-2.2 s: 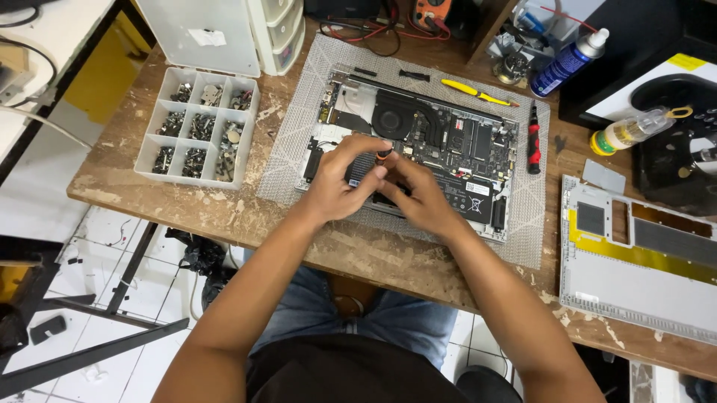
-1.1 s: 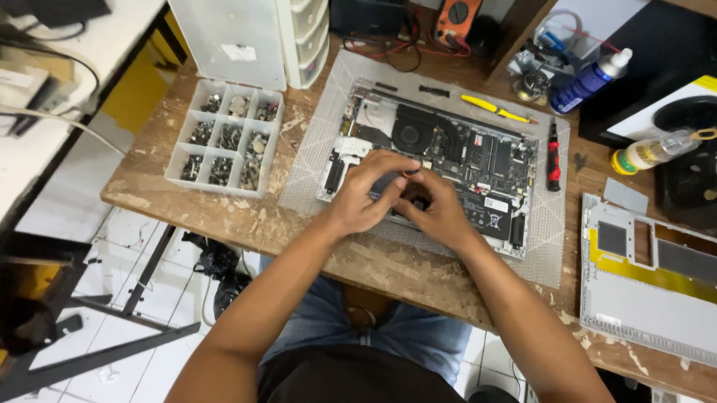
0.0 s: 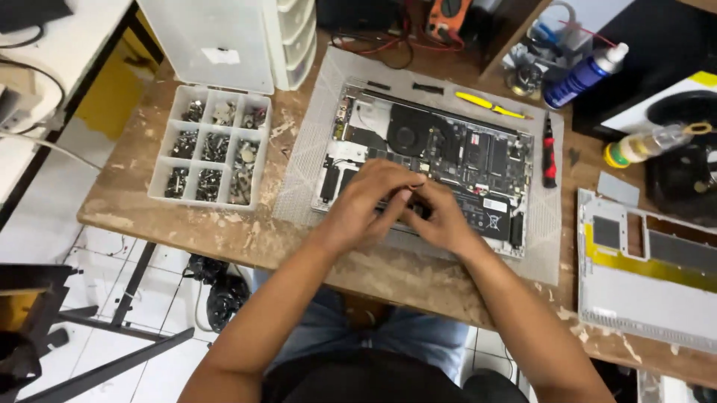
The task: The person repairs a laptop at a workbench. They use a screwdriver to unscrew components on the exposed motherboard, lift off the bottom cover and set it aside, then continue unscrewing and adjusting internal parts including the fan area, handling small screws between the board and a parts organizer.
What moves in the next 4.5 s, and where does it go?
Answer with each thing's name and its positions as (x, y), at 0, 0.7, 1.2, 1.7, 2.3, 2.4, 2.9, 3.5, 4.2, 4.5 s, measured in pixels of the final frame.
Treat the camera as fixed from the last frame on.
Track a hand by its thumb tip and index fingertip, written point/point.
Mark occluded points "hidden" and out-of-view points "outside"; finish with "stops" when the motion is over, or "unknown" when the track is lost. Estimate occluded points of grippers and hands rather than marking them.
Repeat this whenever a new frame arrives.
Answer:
orange precision screwdriver: (412, 189) (402, 187) (405, 188) (408, 188) (412, 180) (422, 171) (459, 155) (443, 170) (428, 182) (427, 185)
left hand: (409, 190)/(425, 178) (414, 192)/(413, 179) (418, 196)/(417, 181) (418, 196)/(418, 182) (402, 187)/(405, 149) (390, 173)/(392, 143) (412, 213)/(410, 198) (400, 208)/(399, 205) stops
right hand: (396, 209)/(399, 197) (394, 209)/(397, 198) (393, 210)/(398, 199) (393, 212)/(399, 201) (402, 199)/(403, 196) (413, 192)/(413, 185) (449, 167)/(448, 159) (433, 179)/(436, 168) (416, 190)/(424, 178) (416, 191)/(422, 181)

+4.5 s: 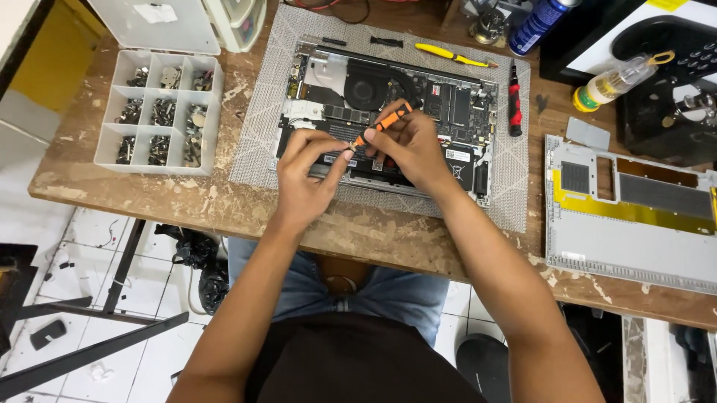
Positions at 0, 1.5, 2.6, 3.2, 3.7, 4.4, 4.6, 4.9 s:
orange precision screwdriver: (378, 128) (485, 85) (503, 91) (496, 86) (488, 83) (499, 87) (498, 86) (487, 89)
opened laptop with exposed motherboard: (389, 121) (389, 121) (389, 121) (368, 91) (363, 84) (376, 78) (373, 74) (374, 53)
left hand: (348, 150)/(347, 146) (395, 179)/(415, 151) (377, 109)/(383, 78) (294, 67)/(280, 39) (289, 56)/(255, 41) (296, 63)/(270, 43) (302, 57)/(277, 30) (319, 55)/(294, 25)
right hand: (366, 135)/(373, 126) (473, 88)/(483, 89) (500, 90)/(503, 88) (491, 83)/(493, 81) (485, 85)/(486, 84) (492, 86)/(493, 87) (490, 86)/(491, 86) (484, 85)/(486, 85)

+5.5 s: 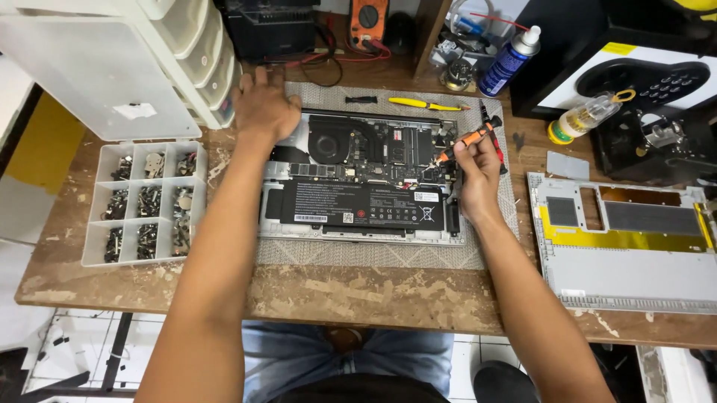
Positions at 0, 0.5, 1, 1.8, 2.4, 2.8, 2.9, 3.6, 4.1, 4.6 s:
orange precision screwdriver: (466, 142) (464, 142) (462, 134) (452, 144) (422, 178) (420, 181) (417, 187) (414, 192) stops
left hand: (298, 94)/(279, 74) (305, 115)/(282, 92) (302, 105)/(284, 90) (317, 110)/(304, 91) (392, 217)/(399, 189) (390, 217)/(398, 189) (388, 217)/(398, 189) (385, 218)/(398, 190) (391, 184)/(415, 163) (410, 182)/(419, 168)
right hand: (456, 143)/(459, 147) (461, 141)/(461, 140) (459, 133)/(462, 131) (439, 150)/(441, 150) (411, 193)/(439, 140) (408, 198)/(436, 156) (407, 202)/(432, 162) (405, 204)/(428, 173) (406, 211)/(417, 179) (409, 206)/(418, 168)

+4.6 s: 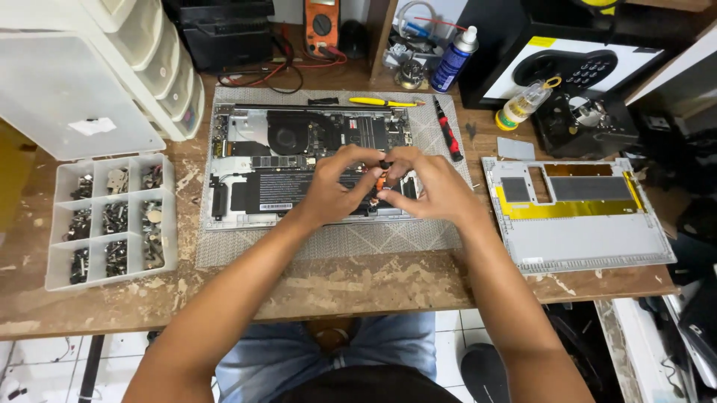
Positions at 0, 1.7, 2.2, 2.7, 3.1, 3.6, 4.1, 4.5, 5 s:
orange precision screwdriver: (381, 181) (371, 174) (370, 176) (376, 181) (378, 177) (391, 184) (394, 186) (401, 188) (387, 180)
left hand: (381, 171)/(387, 156) (372, 161)/(382, 148) (372, 162)/(381, 149) (376, 166)/(387, 154) (378, 164)/(388, 150) (390, 179)/(404, 170) (398, 187)/(405, 181) (399, 187)/(408, 178) (395, 185)/(400, 170)

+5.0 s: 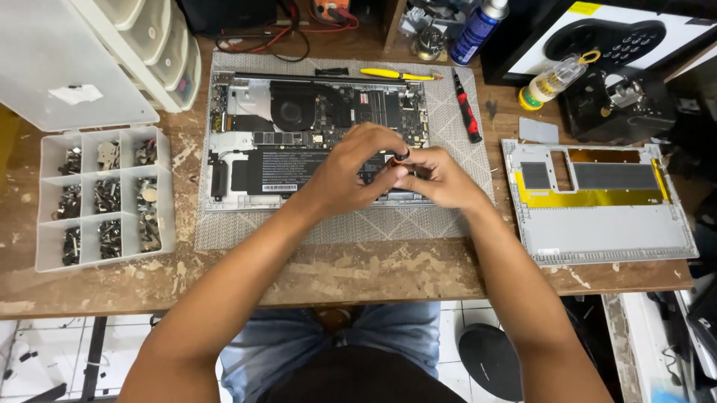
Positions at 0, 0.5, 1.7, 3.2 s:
right hand: (394, 186)/(389, 178) (390, 184)/(393, 173) (396, 187)/(387, 170) (387, 191)/(378, 168)

